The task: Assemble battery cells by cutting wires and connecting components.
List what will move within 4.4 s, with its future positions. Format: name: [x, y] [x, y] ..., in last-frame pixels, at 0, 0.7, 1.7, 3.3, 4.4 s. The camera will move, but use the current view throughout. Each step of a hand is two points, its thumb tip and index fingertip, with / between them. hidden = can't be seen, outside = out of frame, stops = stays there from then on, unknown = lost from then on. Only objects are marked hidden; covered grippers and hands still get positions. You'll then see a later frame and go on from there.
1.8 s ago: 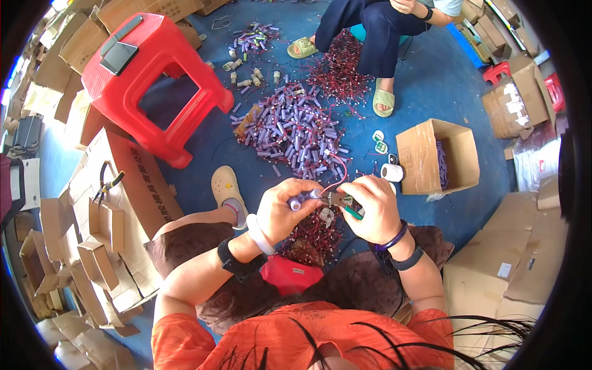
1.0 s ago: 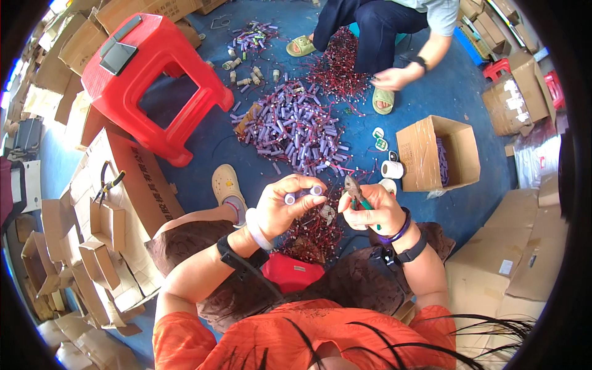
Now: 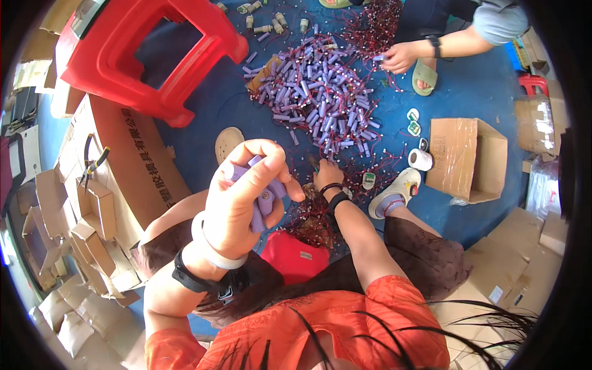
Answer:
green-handled cutting pliers: [316, 166] [322, 164] [406, 183] [400, 214] [419, 217]
handful of purple battery cells: [259, 190] [283, 187] [348, 212] [340, 210] [338, 234]
left hand: [272, 155]/[275, 162] [306, 167]/[296, 172] [374, 208]/[376, 206] [359, 224]/[360, 204] [362, 243]/[368, 228]
right hand: [317, 173]/[322, 166] [318, 175]/[324, 166] [382, 198]/[389, 192] [400, 216]/[409, 204] [397, 236]/[389, 227]

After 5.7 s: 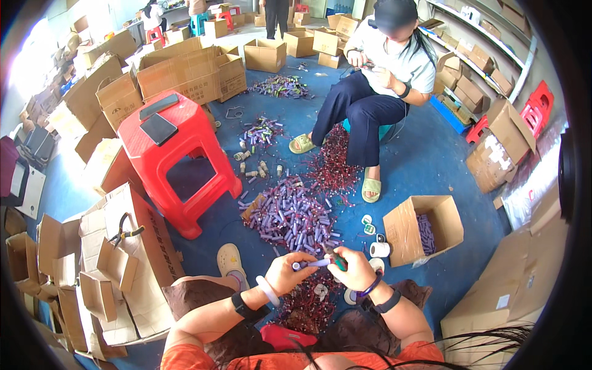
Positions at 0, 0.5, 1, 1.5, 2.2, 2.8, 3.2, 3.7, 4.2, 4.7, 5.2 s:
green-handled cutting pliers: [337, 260] [335, 267] [334, 267] [337, 265] [335, 290] [348, 279] [331, 298] [384, 275] [383, 279] [376, 289] [356, 289]
handful of purple battery cells: [307, 265] [309, 276] [297, 260] [303, 267] [307, 285] [289, 258] [300, 272] [373, 247] hidden hidden hidden
left hand: [316, 268]/[313, 259] [317, 283]/[318, 275] [310, 264]/[309, 260] [315, 275]/[316, 268] [314, 297]/[320, 288] [304, 266]/[310, 254] [304, 254]/[309, 263] [380, 231]/[380, 238] [396, 229]/[390, 232] [286, 259]/[284, 258] [307, 258]/[306, 255]
right hand: [331, 266]/[332, 258] [331, 270]/[331, 257] [333, 274]/[333, 257] [336, 271]/[334, 259] [334, 302]/[323, 297] [354, 287]/[353, 276] [331, 305]/[327, 285] [381, 284]/[394, 257] [388, 288]/[391, 273] [378, 292]/[382, 279] [355, 297]/[360, 280]

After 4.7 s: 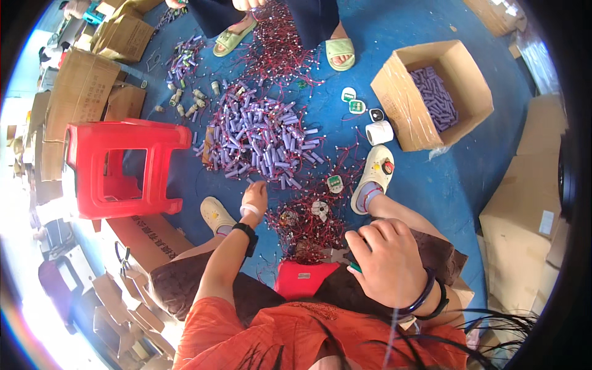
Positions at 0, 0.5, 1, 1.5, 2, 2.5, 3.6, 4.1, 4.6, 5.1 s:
green-handled cutting pliers: [348, 262] [329, 246] [268, 226] [241, 225] [239, 216] [243, 238] [257, 238] [250, 248] stops
purple battery cells with wires: hidden hidden [248, 204] [219, 238] [232, 221] [220, 228] [223, 243] [217, 258] [218, 255] [228, 244]
left hand: [264, 188]/[264, 186] [289, 176]/[288, 172] [256, 211]/[255, 203] [232, 240]/[230, 228] [236, 229]/[239, 216] [222, 226]/[227, 221] [233, 248]/[222, 219] [227, 262]/[207, 227] [229, 263]/[227, 254] [233, 252]/[231, 236]
right hand: [354, 263]/[357, 243] [332, 256]/[331, 233] [262, 240]/[267, 222] [237, 247]/[239, 236] [231, 228]/[232, 218] [243, 243]/[238, 228] [263, 243]/[256, 233] [250, 270]/[255, 265] [243, 256]/[239, 245] [257, 248]/[239, 241]

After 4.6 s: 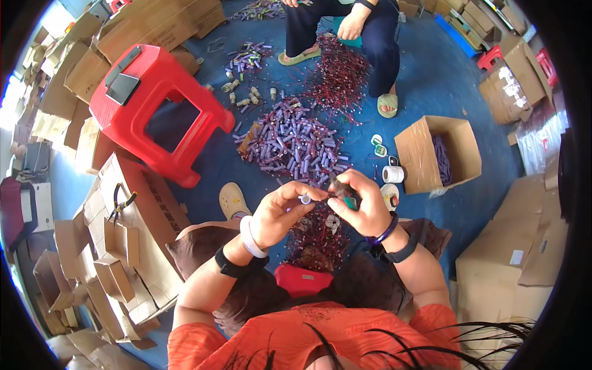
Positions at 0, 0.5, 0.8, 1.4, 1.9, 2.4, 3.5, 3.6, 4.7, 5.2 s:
green-handled cutting pliers: [343, 194] [332, 199] [332, 200] [331, 200] [344, 191] [340, 184] [335, 196] [335, 196] [337, 211] [332, 208]
purple battery cells with wires: [304, 199] [308, 196] [306, 198] [303, 197] [303, 199] [302, 201] [307, 211] [307, 211] [307, 204] [306, 205]
left hand: [310, 210]/[319, 196] [308, 205]/[317, 188] [309, 206]/[315, 188] [307, 204]/[309, 190] [309, 207]/[315, 193] [314, 207]/[324, 197] [315, 222]/[321, 195] [313, 222]/[319, 196] [311, 210]/[320, 199] [312, 211]/[318, 199]
right hand: [331, 202]/[334, 189] [337, 202]/[336, 186] [340, 203]/[336, 186] [329, 209]/[328, 195] [333, 210]/[328, 202] [326, 195]/[315, 187] [319, 205]/[317, 199] [319, 205]/[317, 199] [343, 217]/[337, 199] [341, 212]/[335, 198]

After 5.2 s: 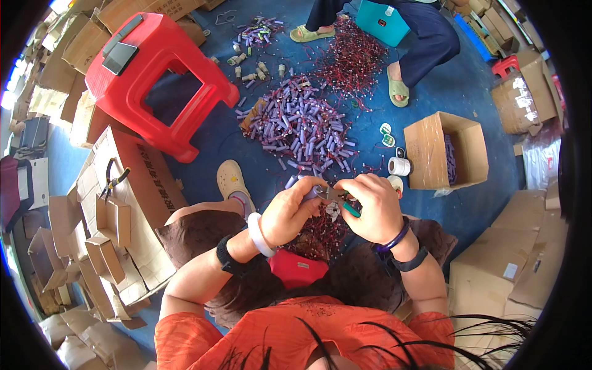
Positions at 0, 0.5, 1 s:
green-handled cutting pliers: [339, 200] [345, 218] [336, 195]
purple battery cells with wires: [312, 193] [312, 208] [315, 197]
left hand: [317, 201]/[325, 188] [314, 213]/[322, 208] [323, 212]/[327, 205]
right hand: [348, 204]/[344, 190] [343, 241]/[326, 231] [317, 202]/[314, 181]

